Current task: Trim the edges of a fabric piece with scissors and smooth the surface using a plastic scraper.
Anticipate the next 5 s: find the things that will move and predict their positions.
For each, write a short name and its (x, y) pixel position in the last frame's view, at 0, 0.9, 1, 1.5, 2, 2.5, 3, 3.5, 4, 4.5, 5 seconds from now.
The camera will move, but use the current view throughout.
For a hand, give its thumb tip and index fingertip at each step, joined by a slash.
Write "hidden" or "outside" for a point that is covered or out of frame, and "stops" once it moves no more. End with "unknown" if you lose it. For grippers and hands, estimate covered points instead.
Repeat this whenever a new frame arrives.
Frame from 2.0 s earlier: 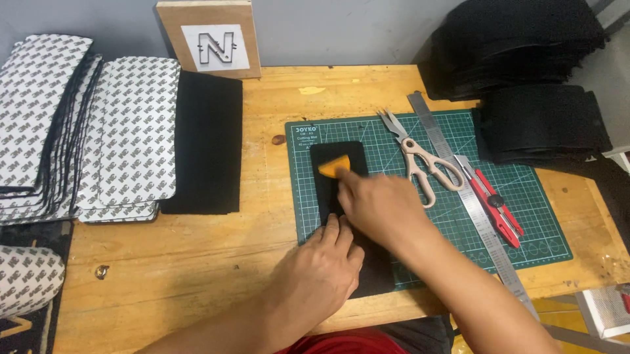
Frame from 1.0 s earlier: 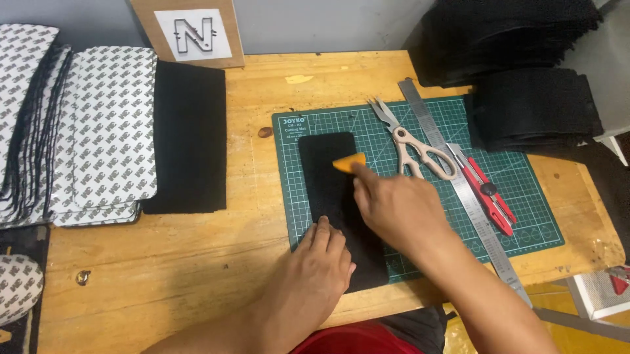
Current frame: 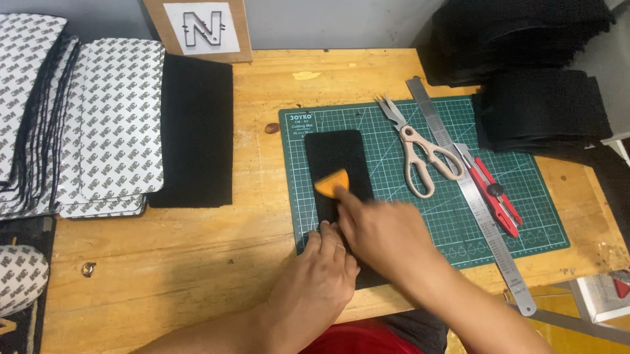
orange plastic scraper: (335, 186) (331, 169) (336, 194) (338, 169) (337, 151) (352, 138) (350, 138) (327, 141) (342, 143) (342, 164) (336, 180)
black rounded rectangular fabric piece: (345, 200) (333, 205) (345, 206) (337, 207) (344, 211) (349, 208) (349, 209) (345, 210) (344, 209) (339, 208) (335, 208)
left hand: (347, 264)/(344, 247) (357, 270)/(341, 250) (351, 268)/(348, 239) (357, 272)/(341, 247) (356, 271)/(343, 245) (358, 273)/(341, 244) (357, 273)/(342, 240) (360, 272)/(344, 244) stops
right hand: (341, 211)/(338, 186) (335, 187)/(337, 169) (342, 219)/(340, 191) (343, 185)/(340, 169) (340, 168)/(338, 151) (358, 152)/(358, 141) (354, 154)/(352, 136) (334, 159)/(331, 140) (343, 159)/(345, 146) (346, 181)/(344, 167) (343, 200)/(339, 176)

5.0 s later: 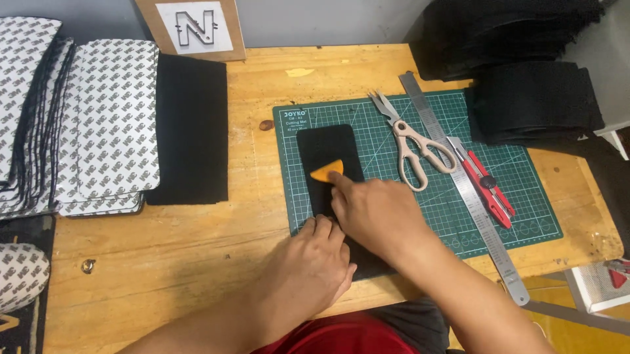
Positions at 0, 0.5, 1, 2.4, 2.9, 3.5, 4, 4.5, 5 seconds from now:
orange plastic scraper: (330, 173) (325, 143) (339, 134) (347, 110) (342, 41) (350, 39) (373, 197) (334, 195) (333, 164)
right hand: (336, 192)/(333, 170) (334, 161)/(328, 145) (344, 151)/(342, 135) (355, 122)/(364, 120) (368, 41)/(353, 32) (378, 55)/(358, 40) (372, 225)/(365, 188) (344, 205)/(323, 185) (358, 171)/(326, 156)

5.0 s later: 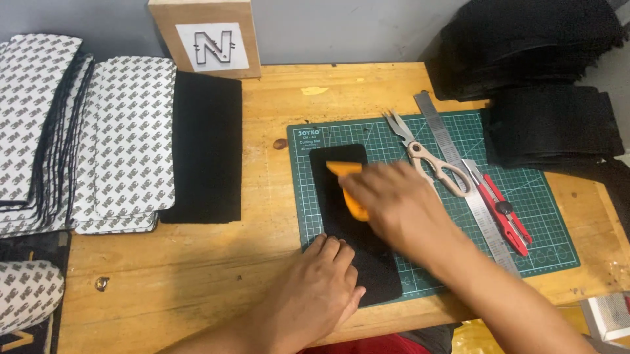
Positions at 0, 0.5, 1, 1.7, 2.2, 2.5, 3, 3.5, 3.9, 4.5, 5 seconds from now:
orange plastic scraper: (349, 187) (385, 193) (367, 140) (333, 149) (327, 124) (369, 153) (388, 118) (416, 233) (430, 243) (442, 242) (449, 241)
left hand: (366, 293)/(348, 272) (356, 273)/(342, 275) (359, 274)/(348, 267) (360, 279)/(351, 265) (360, 280)/(351, 262) (360, 278)/(351, 266) (361, 277)/(349, 264) (345, 257)/(357, 232) (326, 234)/(386, 213) (340, 214)/(363, 177) (336, 219)/(327, 200)
right hand: (375, 195)/(343, 179) (396, 213)/(381, 187) (391, 153)/(363, 139) (347, 158)/(334, 152) (338, 132)/(324, 122) (383, 165)/(369, 153) (395, 136)/(389, 122) (417, 254)/(417, 223) (431, 261)/(431, 232) (443, 260)/(443, 229) (452, 260)/(450, 229)

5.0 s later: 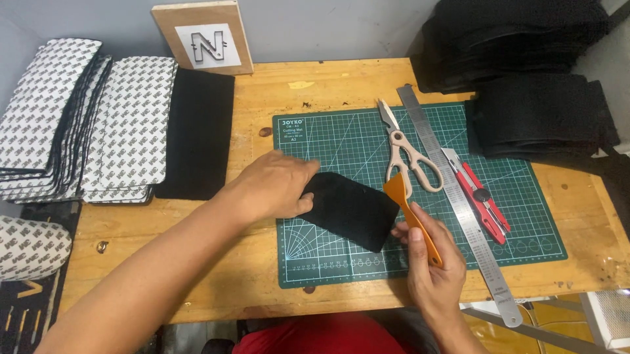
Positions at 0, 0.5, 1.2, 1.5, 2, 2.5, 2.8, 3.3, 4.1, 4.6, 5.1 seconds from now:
orange plastic scraper: (411, 217) (407, 215) (366, 165) (347, 141) (327, 141) (317, 169) (316, 141) (305, 135) (319, 161) (341, 200) (336, 154)
black rounded rectangular fabric piece: (337, 204) (315, 179) (320, 218) (325, 210) (327, 194) (324, 193) (324, 191) (322, 192) (323, 192) (325, 189) (330, 190)
left hand: (312, 200)/(305, 183) (298, 174)/(289, 164) (300, 217)/(292, 236) (312, 216)/(293, 234) (326, 237)/(325, 208) (318, 276)/(320, 235) (326, 234)/(320, 219) (329, 235)/(319, 229) (327, 235)/(320, 231) (327, 238)/(323, 227) (331, 240)/(327, 220)
right hand: (413, 235)/(413, 206) (410, 233)/(410, 204) (378, 173)/(369, 156) (352, 144)/(343, 128) (330, 153)/(322, 136) (331, 200)/(318, 177) (330, 163)/(320, 147) (319, 157)/(307, 147) (337, 190)/(320, 169) (375, 235)/(343, 209) (353, 178)/(338, 161)

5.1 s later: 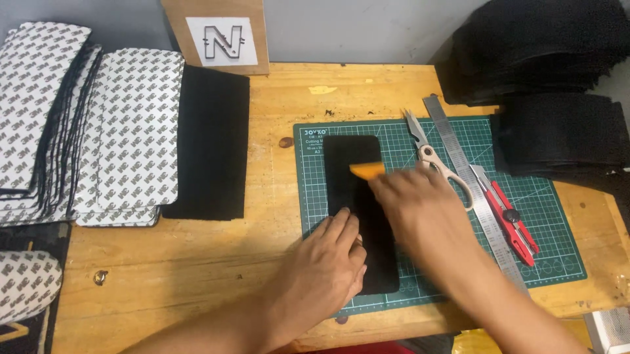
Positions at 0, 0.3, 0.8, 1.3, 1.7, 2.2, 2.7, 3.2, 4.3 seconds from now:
orange plastic scraper: (370, 172) (375, 196) (373, 190) (372, 176) (367, 176) (362, 185) (357, 178) (347, 164) (339, 160)
left hand: (365, 265)/(357, 242) (363, 267)/(359, 240) (365, 266)/(360, 240) (365, 265)/(361, 242) (360, 265)/(357, 250) (355, 274)/(357, 252) (361, 278)/(361, 211) stops
right hand: (389, 199)/(372, 180) (397, 227)/(376, 207) (396, 224)/(374, 199) (393, 207)/(375, 186) (386, 206)/(370, 186) (383, 218)/(361, 196) (372, 210)/(358, 187) (361, 195)/(347, 174) (355, 183)/(336, 169)

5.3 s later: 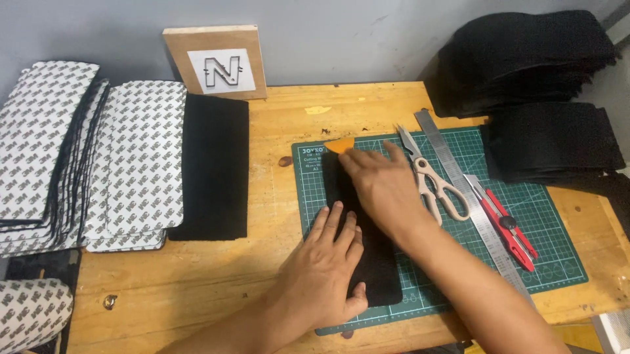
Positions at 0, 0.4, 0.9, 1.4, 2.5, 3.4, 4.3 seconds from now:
orange plastic scraper: (341, 147) (349, 175) (356, 168) (363, 153) (372, 172) (349, 183) (338, 174)
right hand: (365, 169)/(341, 156) (363, 206)/(350, 185) (368, 193)/(356, 178) (377, 181)/(363, 163) (391, 193)/(372, 182) (367, 211)/(348, 193) (352, 195)/(345, 193)

